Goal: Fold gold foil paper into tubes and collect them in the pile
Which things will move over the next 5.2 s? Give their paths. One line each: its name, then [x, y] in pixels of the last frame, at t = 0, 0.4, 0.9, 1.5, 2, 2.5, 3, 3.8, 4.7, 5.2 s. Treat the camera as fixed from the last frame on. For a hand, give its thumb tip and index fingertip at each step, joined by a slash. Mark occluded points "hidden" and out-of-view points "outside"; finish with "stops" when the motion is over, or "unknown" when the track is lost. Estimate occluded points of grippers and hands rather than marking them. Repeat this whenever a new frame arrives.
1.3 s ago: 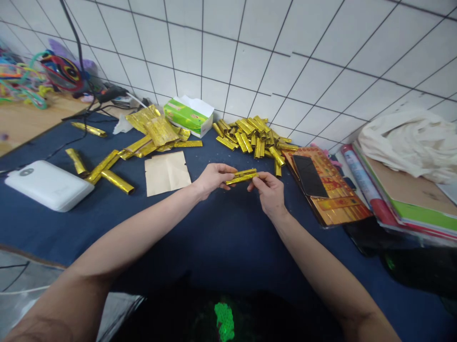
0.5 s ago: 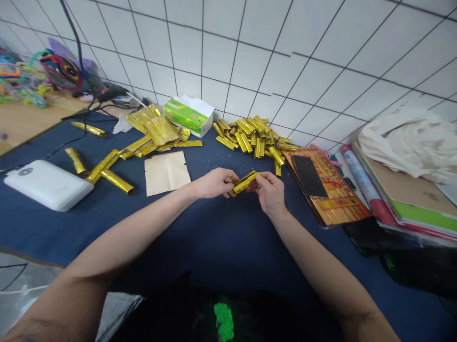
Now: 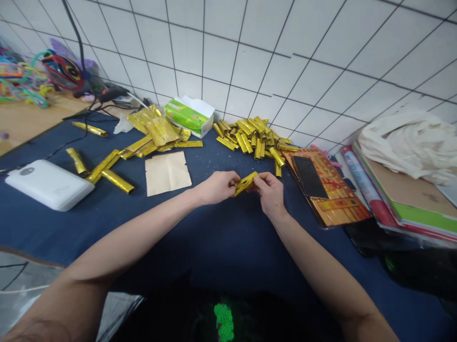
gold foil paper tube: [245, 183] [245, 184] [243, 184] [240, 192] [240, 192] [237, 195] [237, 194] [246, 191] [249, 191] [248, 188]
left hand: [233, 190]/[241, 186] [234, 188]/[241, 185] [234, 189]/[239, 189] [233, 190]/[235, 192] [236, 184]/[239, 191] [238, 182]/[236, 189] [238, 184]/[237, 187] [236, 195]/[252, 189] [239, 193]/[248, 192] [238, 197]/[253, 192]
right hand: [254, 177]/[256, 179] [252, 179]/[252, 182] [250, 181]/[253, 184] [246, 186]/[247, 189] [249, 182]/[246, 189] [245, 186]/[244, 188] [243, 184]/[248, 184] [252, 181]/[251, 180] [259, 184]/[250, 181] [254, 180]/[250, 177]

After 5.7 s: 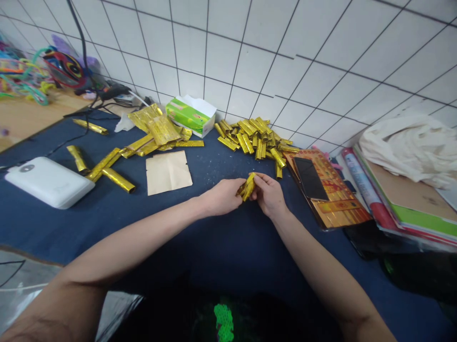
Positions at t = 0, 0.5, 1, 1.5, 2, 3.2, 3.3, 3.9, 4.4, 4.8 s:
gold foil paper tube: [248, 187] [248, 186] [248, 184] [251, 182] [251, 178] [244, 182] [247, 182] [247, 174] [249, 175] [247, 179]
left hand: [238, 197]/[250, 195] [238, 197]/[250, 189] [238, 194]/[247, 190] [245, 192]/[250, 192] [250, 181]/[248, 171] [243, 179]/[244, 170] [241, 180]/[245, 177] [237, 168]/[235, 167] [243, 171]/[240, 165] [241, 177]/[239, 173]
right hand: [254, 177]/[252, 176] [254, 176]/[252, 176] [249, 180]/[249, 181] [252, 177]/[253, 180] [258, 177]/[258, 171] [251, 187]/[241, 179] [249, 188]/[246, 178] [256, 178]/[264, 174] [255, 179]/[257, 171] [254, 181]/[253, 174]

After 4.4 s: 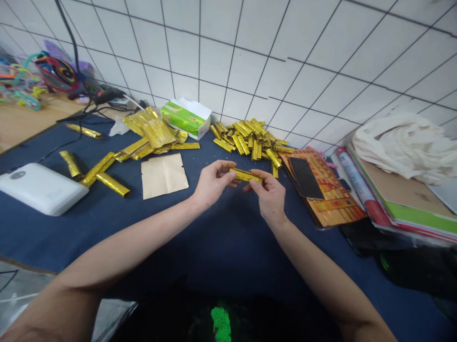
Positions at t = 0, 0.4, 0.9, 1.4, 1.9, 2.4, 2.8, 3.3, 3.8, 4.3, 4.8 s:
left hand: [239, 173]/[235, 167] [237, 178]/[235, 174] [240, 177]/[245, 171] [243, 180]/[245, 177] [243, 184]/[247, 181] [242, 188]/[246, 181] [236, 176]/[239, 170] [238, 177]/[241, 173] [238, 181]/[245, 177] [241, 186]/[247, 179] [241, 186]/[246, 181]
right hand: [251, 180]/[252, 172] [250, 182]/[248, 175] [248, 180]/[250, 174] [247, 183]/[248, 175] [249, 183]/[248, 178] [246, 184]/[247, 179] [254, 178]/[262, 175] [253, 178]/[252, 177] [255, 178]/[257, 182] stops

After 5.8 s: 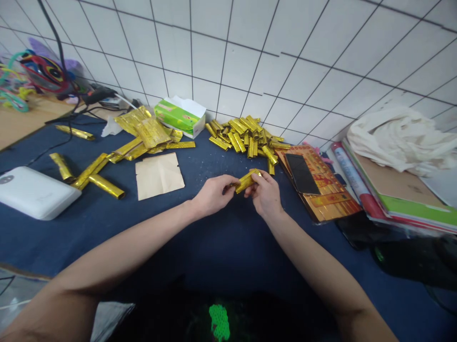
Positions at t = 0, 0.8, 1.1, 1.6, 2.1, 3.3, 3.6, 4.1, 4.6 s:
gold foil paper tube: [246, 181] [245, 180] [243, 183] [242, 183] [242, 183] [238, 181] [234, 183] stops
left hand: [232, 189]/[241, 184] [240, 185]/[239, 180] [238, 182]/[237, 179] [236, 180]/[234, 177] [236, 175]/[232, 175] [233, 178]/[230, 177] [230, 182]/[228, 182] [230, 188]/[230, 185] [235, 187]/[234, 188]
right hand: [252, 174]/[254, 172] [255, 173]/[258, 173] [251, 176]/[253, 174] [245, 179]/[244, 177] [240, 186]/[240, 175] [243, 186]/[238, 181] [241, 186]/[237, 179] [240, 186]/[234, 185] [242, 186]/[237, 189]

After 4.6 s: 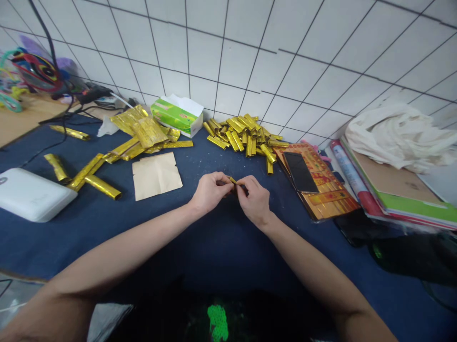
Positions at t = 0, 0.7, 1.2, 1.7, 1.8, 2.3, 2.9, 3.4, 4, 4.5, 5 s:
gold foil paper tube: [233, 184] [233, 189] [229, 174] [233, 177] [234, 178] [239, 176] [241, 177] [240, 180] [240, 182] [238, 183] [239, 187]
left hand: [233, 186]/[232, 187] [232, 188]/[235, 182] [221, 172]/[219, 167] [223, 176]/[228, 173] [223, 176]/[229, 173] [228, 178]/[232, 172] [230, 182]/[236, 173] [235, 186]/[239, 176] [234, 189]/[240, 180] [232, 188]/[238, 180] [236, 193]/[244, 180]
right hand: [240, 185]/[235, 188] [237, 188]/[232, 187] [242, 177]/[246, 175] [241, 179]/[242, 180] [242, 178]/[243, 180] [244, 177]/[246, 178] [246, 177]/[251, 178] [247, 177]/[252, 178] [242, 182]/[248, 172] [247, 176]/[246, 178] [244, 180]/[246, 183]

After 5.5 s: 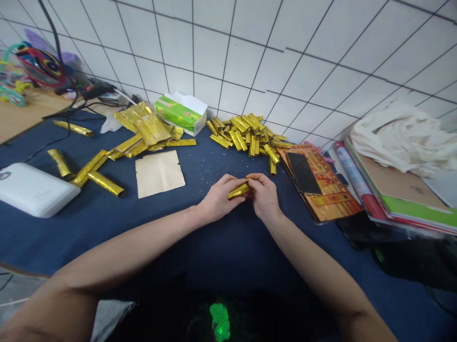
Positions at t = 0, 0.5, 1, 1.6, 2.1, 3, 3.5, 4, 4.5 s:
gold foil paper tube: [239, 190] [236, 185] [234, 183] [234, 182] [239, 177] [234, 185] [236, 186] [236, 189] [236, 176]
left hand: [242, 197]/[247, 181] [239, 188]/[244, 181] [240, 183]/[236, 175] [239, 179]/[235, 179] [235, 174]/[227, 173] [228, 184]/[229, 183] [236, 183]/[231, 184] [236, 183]/[234, 176] [228, 173]/[226, 171]
right hand: [248, 181]/[250, 178] [248, 179]/[248, 177] [245, 180]/[243, 179] [244, 182]/[244, 179] [251, 178]/[250, 176] [241, 187]/[234, 184] [242, 185]/[238, 185] [241, 186]/[237, 186] [248, 177]/[251, 176]

